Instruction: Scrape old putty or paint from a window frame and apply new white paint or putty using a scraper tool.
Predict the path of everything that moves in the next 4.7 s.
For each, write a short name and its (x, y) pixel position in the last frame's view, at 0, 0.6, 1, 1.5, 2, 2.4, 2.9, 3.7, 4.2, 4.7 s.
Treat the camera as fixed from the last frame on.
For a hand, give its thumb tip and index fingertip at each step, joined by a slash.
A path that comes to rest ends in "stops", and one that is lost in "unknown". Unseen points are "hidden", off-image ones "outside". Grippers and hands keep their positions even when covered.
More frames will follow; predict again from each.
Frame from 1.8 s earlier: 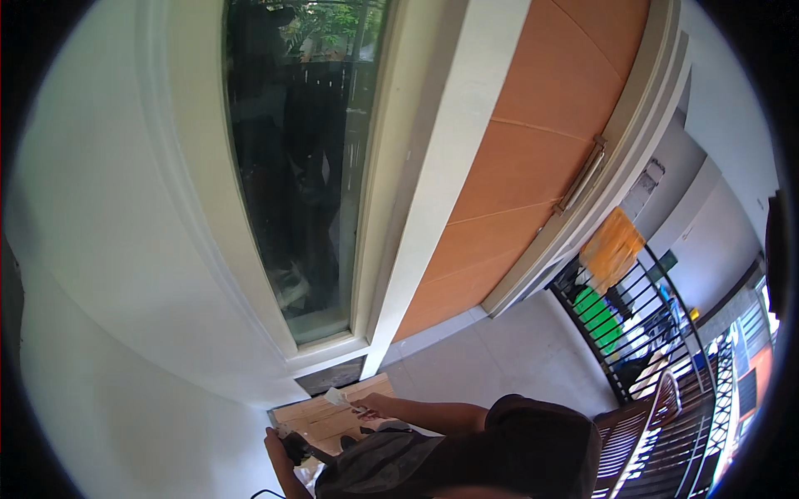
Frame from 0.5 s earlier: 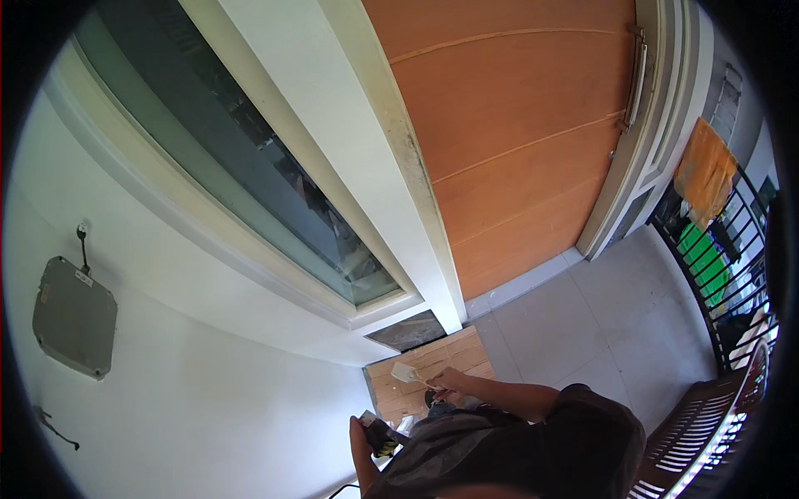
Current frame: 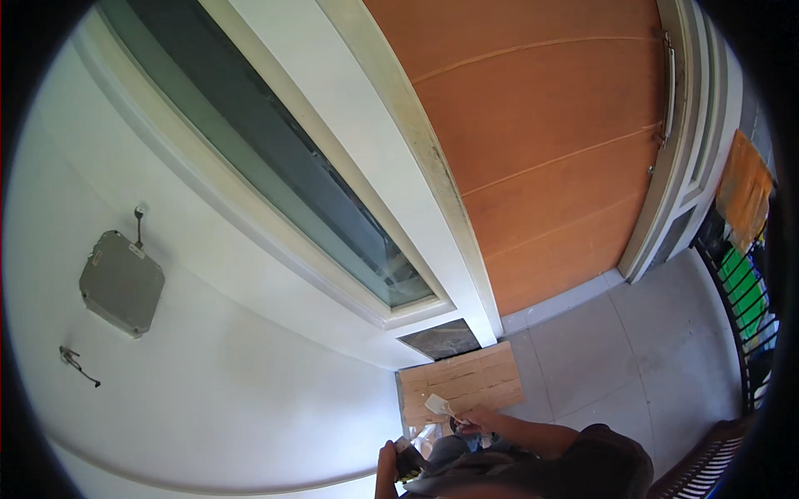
small white paintbrush: (448, 412) (448, 427) (433, 464) (438, 496) outside outside outside hidden hidden hidden
metal scraper with gray handle: (404, 448) hidden hidden hidden outside outside outside outside outside outside
yellow and gray cloth: (407, 465) (423, 498) outside outside outside outside outside outside (375, 498) (359, 494)
left hand: (391, 441)/(401, 448) (387, 475)/(399, 477) outside outside outside outside outside outside outside outside
right hand: (456, 416)/(456, 421) (458, 430)/(461, 437) (438, 463)/(444, 468) (438, 492)/(443, 497) outside outside outside outside outside (346, 495)/(348, 490)

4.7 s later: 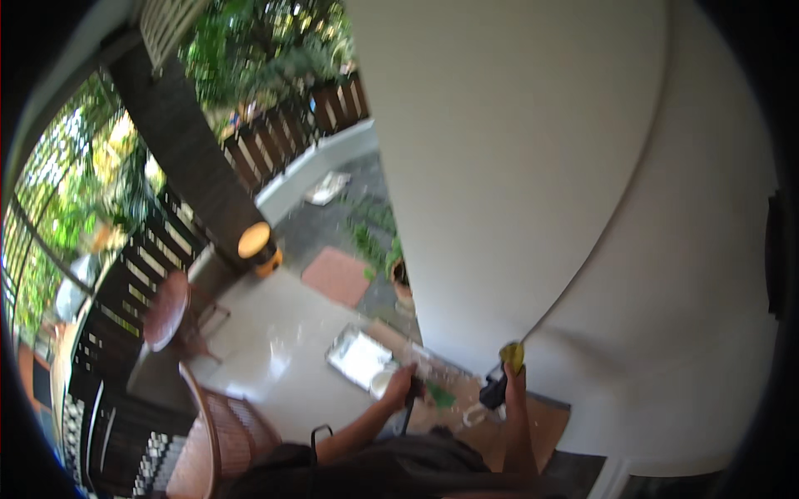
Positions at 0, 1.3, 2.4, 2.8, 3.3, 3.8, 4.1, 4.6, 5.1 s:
metal scraper with gray handle: (412, 394) hidden (341, 409) (366, 430) (378, 403) (410, 406) (400, 405) (404, 395) (392, 369)
yellow and gray cloth: (502, 375) (489, 407) (356, 399) (368, 412) (406, 385) (423, 381) (419, 373) (442, 399) (424, 390)
left hand: (413, 364)/(421, 374) (477, 402)/(477, 409) (340, 379)/(350, 390) (354, 401)/(369, 409) (378, 407)/(385, 418) (411, 406)/(410, 416) (406, 401)/(406, 412) (416, 398)/(419, 399) (410, 381)/(408, 378)
right hand: (508, 364)/(511, 363) (490, 411)/(492, 407) (351, 391)/(353, 382) (365, 406)/(365, 396) (404, 380)/(410, 376) (419, 379)/(424, 373) (418, 377)/(423, 370) (452, 392)/(445, 383) (470, 392)/(475, 388)

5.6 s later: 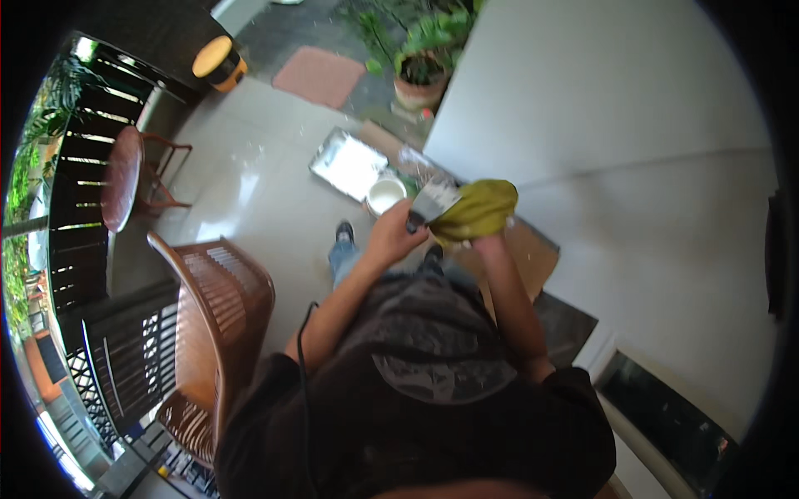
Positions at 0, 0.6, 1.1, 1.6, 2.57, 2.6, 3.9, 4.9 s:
metal scraper with gray handle: (424, 208) (320, 150) (352, 153) (355, 127) (416, 176) (417, 176) (332, 167) (362, 200)
yellow and gray cloth: (476, 210) (342, 162) (351, 208) (430, 185) (451, 193) (445, 207) (316, 207) (366, 218)
left hand: (425, 230)/(420, 212) (330, 162)/(339, 160) (351, 177)/(366, 174) (355, 136)/(371, 132) (411, 192)/(417, 191) (410, 189)/(416, 188) (327, 186)/(291, 212) (377, 188)/(346, 217)
right hand: (476, 201)/(468, 187) (345, 173)/(353, 160) (362, 192)/(369, 180) (451, 168)/(451, 169) (459, 187)/(468, 179) (461, 191)/(470, 182) (329, 186)/(328, 165) (375, 194)/(383, 185)

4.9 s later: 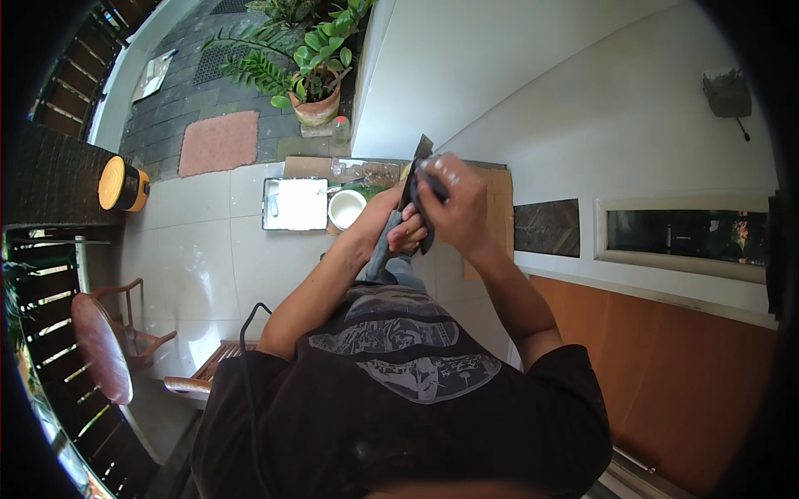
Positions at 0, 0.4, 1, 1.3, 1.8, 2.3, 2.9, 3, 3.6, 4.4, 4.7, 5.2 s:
metal scraper with gray handle: (406, 193) (405, 202) (399, 169) (413, 165) (380, 165) (393, 177) (391, 180) (391, 179) (395, 173) (500, 157) (537, 146) (546, 136)
yellow and gray cloth: (427, 202) (425, 189) (433, 195) (431, 215) (412, 208) (418, 194) (426, 224) (419, 224) (421, 210) (522, 189) (548, 172) (553, 155)
left hand: (410, 177)/(402, 214) (408, 178)/(406, 214) (395, 154)/(411, 175) (410, 177)/(413, 183) (382, 177)/(384, 184) (398, 195)/(386, 191) (394, 193)/(396, 189) (392, 195)/(392, 178) (394, 202)/(386, 181) (495, 186)/(490, 166) (533, 169)/(526, 157) (545, 154)/(538, 144)
right hand: (423, 180)/(427, 168) (426, 157)/(428, 148) (436, 162)/(445, 158) (429, 171)/(440, 172) (403, 166)/(419, 164) (417, 147)/(429, 156) (433, 184)/(448, 179) (425, 189)/(436, 180) (401, 186)/(409, 169) (509, 166)/(516, 163) (541, 151)/(543, 151) (548, 139)/(549, 137)

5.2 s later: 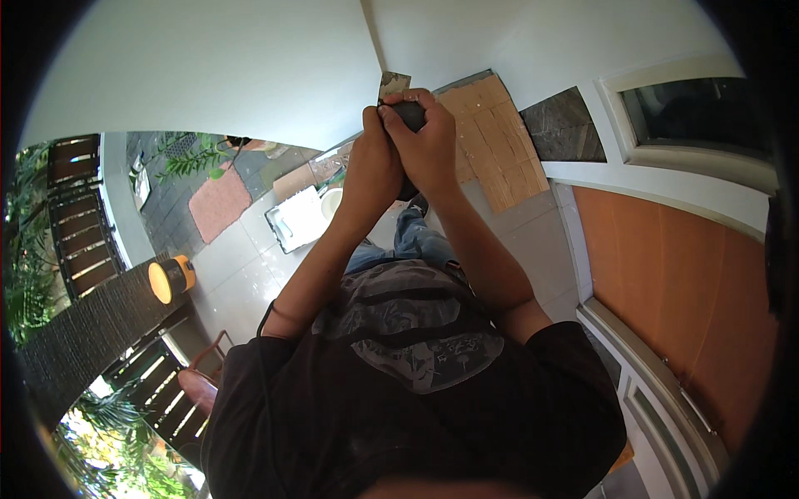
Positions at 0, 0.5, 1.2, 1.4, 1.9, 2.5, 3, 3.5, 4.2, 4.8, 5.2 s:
metal scraper with gray handle: (391, 99) (417, 86) (281, 110) (250, 133) (220, 186) (266, 153) (333, 89) (387, 52) (401, 56) (366, 69) (296, 99)
yellow and gray cloth: (409, 126) (438, 117) (303, 130) (273, 154) (267, 219) (307, 195) (377, 109) (434, 91) (440, 87) (397, 105) (330, 136)
left hand: (402, 129)/(386, 120) (432, 125)/(413, 112) (283, 134)/(278, 131) (257, 158)/(255, 155) (228, 209)/(230, 202) (271, 173)/(270, 167) (343, 86)/(345, 92) (395, 57)/(400, 59) (405, 64)/(399, 72) (370, 81)/(365, 85) (295, 112)/(296, 114)
right hand: (384, 112)/(389, 103) (422, 95)/(429, 88) (282, 108)/(280, 92) (254, 135)/(250, 120) (233, 176)/(244, 170) (279, 136)/(291, 134) (392, 53)/(397, 52) (437, 41)/(436, 42) (426, 48)/(434, 47) (383, 65)/(396, 64) (312, 91)/(326, 90)

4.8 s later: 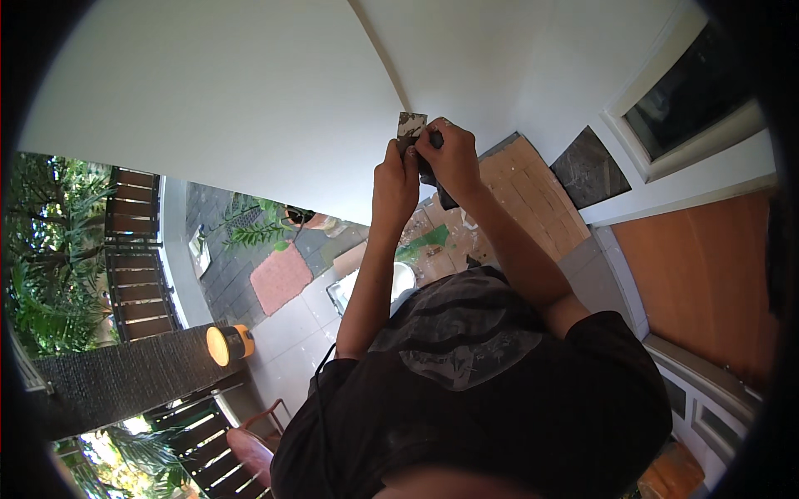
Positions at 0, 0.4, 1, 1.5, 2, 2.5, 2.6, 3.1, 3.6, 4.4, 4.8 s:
metal scraper with gray handle: (407, 141) (357, 167) (321, 208) (370, 157) (439, 123) (463, 122) (464, 122) (447, 128) (425, 157) (340, 227) (360, 258)
yellow and gray cloth: (434, 167) (386, 196) (381, 227) (412, 186) (468, 155) (493, 139) (501, 140) (488, 146) (453, 174) (377, 243) (405, 254)
left hand: (412, 149)/(408, 154) (358, 176)/(358, 179) (323, 203)/(332, 207) (376, 161)/(380, 167) (442, 138)/(437, 141) (467, 128)/(469, 133) (470, 127)/(473, 132) (451, 129)/(456, 133) (428, 166)/(427, 171) (343, 235)/(347, 239) (357, 262)/(365, 261)
right hand: (419, 136)/(428, 135) (369, 161)/(380, 160) (379, 175)/(382, 179) (398, 145)/(401, 139) (457, 118)/(464, 115) (487, 113)/(492, 112) (493, 110)/(496, 111) (480, 112)/(481, 112) (444, 145)/(450, 141) (358, 216)/(366, 213) (388, 215)/(395, 216)

